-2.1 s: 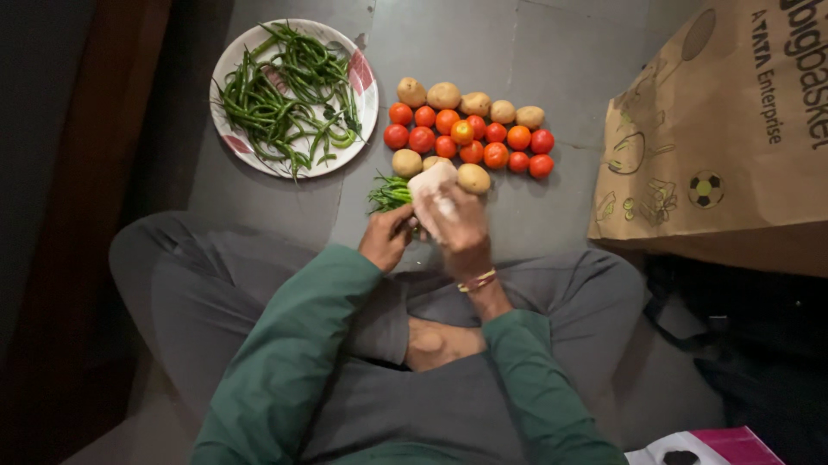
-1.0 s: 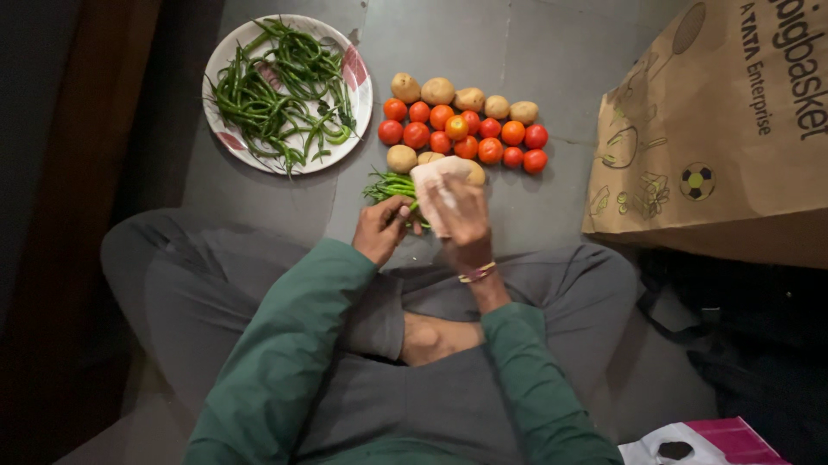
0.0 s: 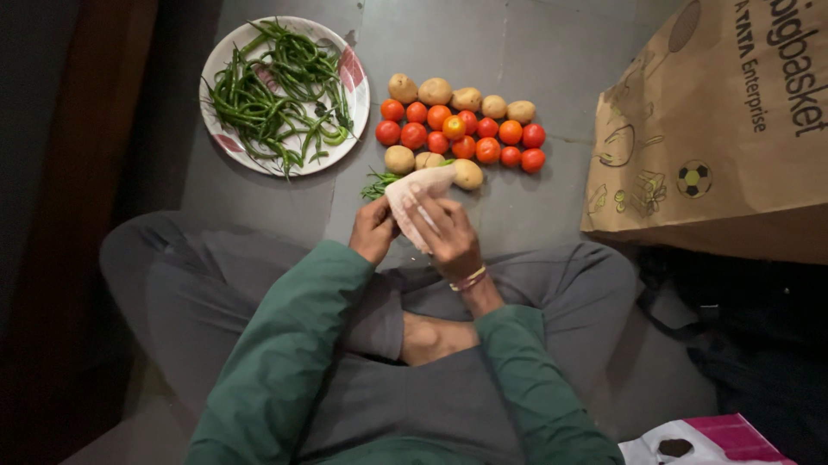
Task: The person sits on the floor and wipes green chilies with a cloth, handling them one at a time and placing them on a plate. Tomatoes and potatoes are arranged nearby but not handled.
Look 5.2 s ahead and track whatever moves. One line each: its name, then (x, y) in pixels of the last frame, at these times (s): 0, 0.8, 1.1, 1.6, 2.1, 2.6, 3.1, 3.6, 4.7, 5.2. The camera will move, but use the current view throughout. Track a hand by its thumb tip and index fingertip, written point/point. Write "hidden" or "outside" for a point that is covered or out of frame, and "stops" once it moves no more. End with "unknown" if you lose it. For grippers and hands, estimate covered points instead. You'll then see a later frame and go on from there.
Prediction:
pale pink cloth: (415, 198) (450, 182) (436, 197) (457, 199) (448, 208) (443, 209) (493, 190) (420, 201) (469, 199) (456, 190)
long green chili: hidden (422, 202) (427, 193) (436, 180) (439, 190) (439, 185) (435, 207) hidden (417, 173) (428, 176)
left hand: (399, 211)/(410, 207) (405, 211)/(415, 211) (405, 210)/(412, 207) (407, 203)/(415, 210) (411, 212)/(411, 210) (414, 212)/(410, 213) (410, 206)/(409, 197) (389, 206)/(395, 194) (392, 194)/(391, 189) (397, 199)/(396, 193)
right hand: (421, 227)/(413, 204) (451, 205)/(450, 180) (440, 227)/(436, 201) (468, 200)/(472, 183) (458, 200)/(457, 176) (451, 202)/(452, 179) (501, 193)/(511, 173) (422, 228)/(412, 199) (463, 222)/(480, 192) (452, 206)/(449, 178)

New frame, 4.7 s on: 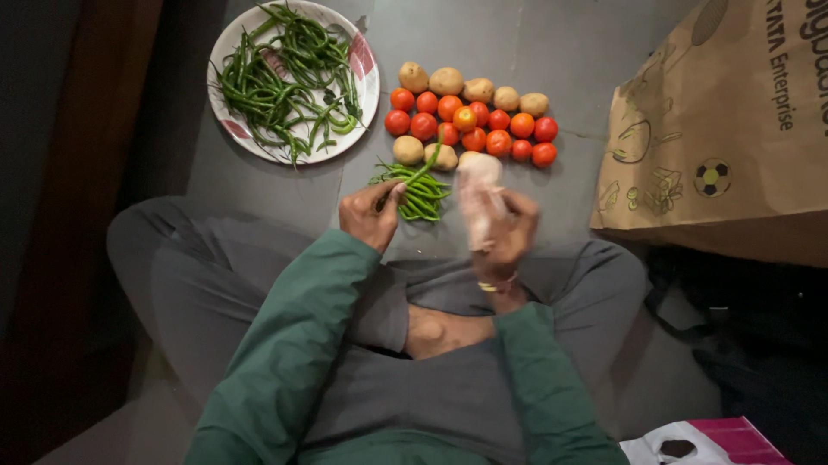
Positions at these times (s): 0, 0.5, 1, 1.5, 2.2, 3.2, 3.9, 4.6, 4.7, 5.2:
pale pink cloth: (479, 194) (465, 184) (425, 194) (433, 192) (450, 193) (423, 194) (460, 176) (488, 182) (505, 175) (481, 190)
long green chili: (426, 167) (437, 170) (444, 153) (452, 151) (443, 173) hidden (431, 188) (450, 186) (450, 186) (440, 189)
left hand: (400, 187)/(399, 182) (405, 192)/(404, 187) (404, 194)/(403, 185) (406, 193)/(405, 182) (412, 195)/(411, 189) (404, 193)/(408, 196) (410, 195)/(417, 211) (414, 202)/(416, 217) (414, 203)/(417, 218) (410, 199)/(415, 195)
right hand: (472, 217)/(491, 188) (461, 201)/(459, 173) (425, 219)/(415, 191) (431, 216)/(421, 191) (462, 193)/(465, 175) (428, 225)/(420, 193) (461, 196)/(464, 168) (505, 178)/(500, 161) (522, 180)/(518, 161) (492, 207)/(495, 186)

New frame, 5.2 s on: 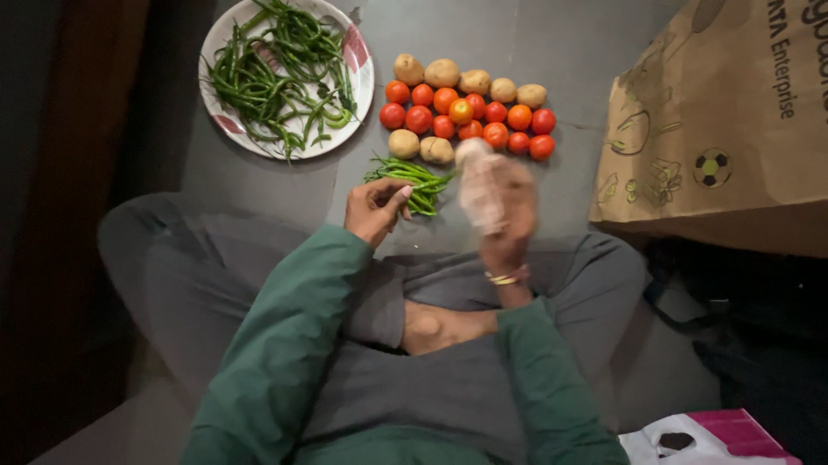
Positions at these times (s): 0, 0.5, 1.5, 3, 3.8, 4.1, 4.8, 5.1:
pale pink cloth: (479, 182) (469, 171) (439, 197) (458, 165) (432, 181) (457, 162) (436, 192) (445, 185)
left hand: (407, 192)/(412, 188) (412, 187)/(419, 196) (410, 188)/(417, 203) (405, 189)/(412, 205) (405, 195)/(408, 204) (413, 195)/(415, 213) stops
right hand: (490, 200)/(493, 178) (462, 184)/(463, 157) (454, 199)/(454, 175) (453, 188)/(452, 158) (434, 210)/(428, 187) (451, 191)/(449, 162) (448, 191)/(439, 176) (456, 185)/(453, 168)

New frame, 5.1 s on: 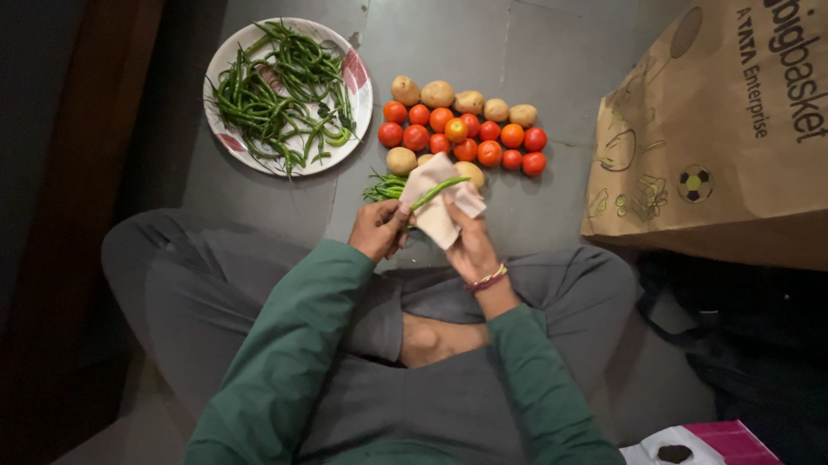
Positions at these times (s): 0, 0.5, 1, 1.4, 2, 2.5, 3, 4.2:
pale pink cloth: (440, 199) (442, 196) (417, 209) (451, 187) (473, 185) (466, 182) (452, 179) (466, 188)
long green chili: (439, 189) (438, 189) (426, 160) (424, 197) (438, 183) (438, 198) (427, 204) (440, 198)
left hand: (406, 205)/(411, 224) (403, 204)/(411, 220) (399, 208)/(406, 209) (409, 209)/(415, 208) (410, 212)/(414, 210) (413, 214)/(414, 208) (410, 213)/(410, 208) (407, 215)/(409, 213)
right hand: (450, 199)/(448, 183) (453, 201)/(447, 183) (421, 240)/(419, 210) (452, 210)/(451, 179) (480, 195)/(483, 165) (464, 198)/(469, 169) (455, 195)/(454, 169) (478, 190)/(482, 170)

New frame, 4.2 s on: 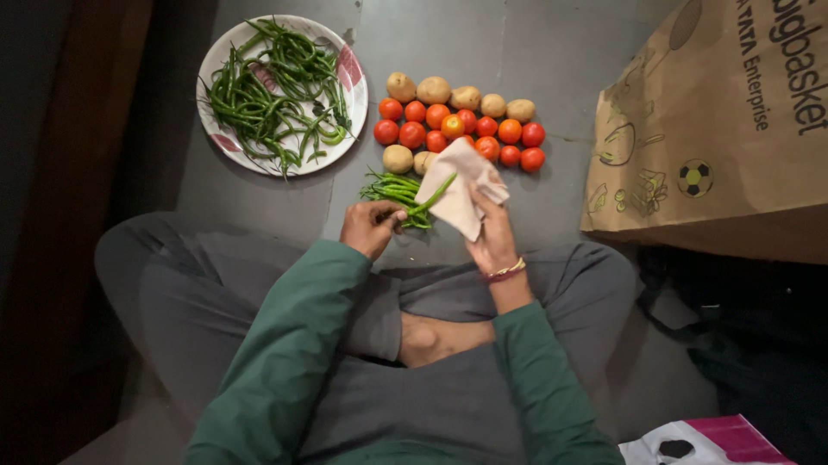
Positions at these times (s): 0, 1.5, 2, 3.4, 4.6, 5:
pale pink cloth: (462, 185) (413, 202) (439, 184) (426, 188) (439, 196) (520, 215)
long green chili: (436, 195) (424, 160) (409, 195) hidden (430, 191) (416, 198)
left hand: (403, 213)/(404, 211) (393, 206)/(391, 198) (400, 205)/(396, 198) (392, 210)/(397, 192) (399, 203)/(398, 193) (390, 196)/(387, 186)
right hand: (473, 187)/(478, 166) (417, 233)/(407, 205) (438, 210)/(434, 184) (418, 219)/(411, 191) (455, 198)/(456, 176) (535, 192)/(512, 188)

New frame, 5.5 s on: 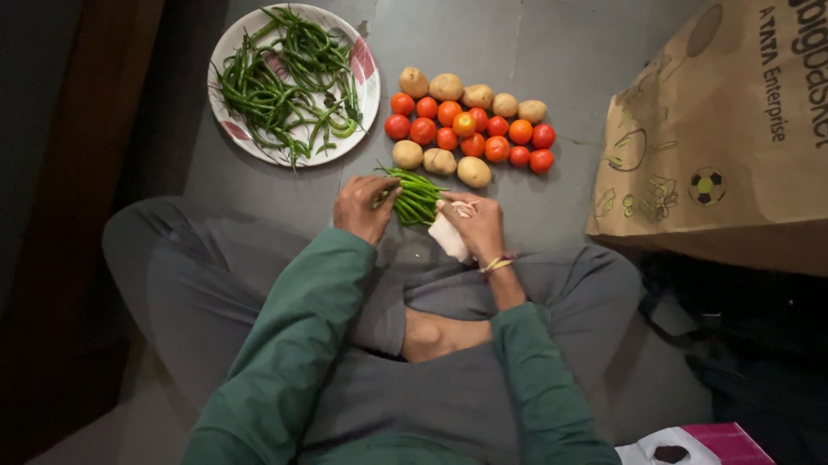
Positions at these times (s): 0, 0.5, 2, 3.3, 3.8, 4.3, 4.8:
pale pink cloth: (450, 231) (441, 233) (515, 194) (522, 189) (504, 199) (427, 221) (449, 213)
curved green chili: hidden hidden hidden (340, 112) (417, 171) (440, 180) (436, 177)
left hand: (398, 192)/(396, 183) (396, 196)/(394, 186) (286, 93)/(273, 88) (335, 119)/(345, 112) (409, 189)/(409, 181) (416, 205)/(417, 192) (418, 197)/(418, 193)
right hand: (441, 205)/(441, 196) (436, 206)/(440, 198) (529, 187)/(523, 169) (540, 184)/(537, 167) (508, 190)/(510, 177) (425, 234)/(423, 204) (441, 228)/(456, 198)

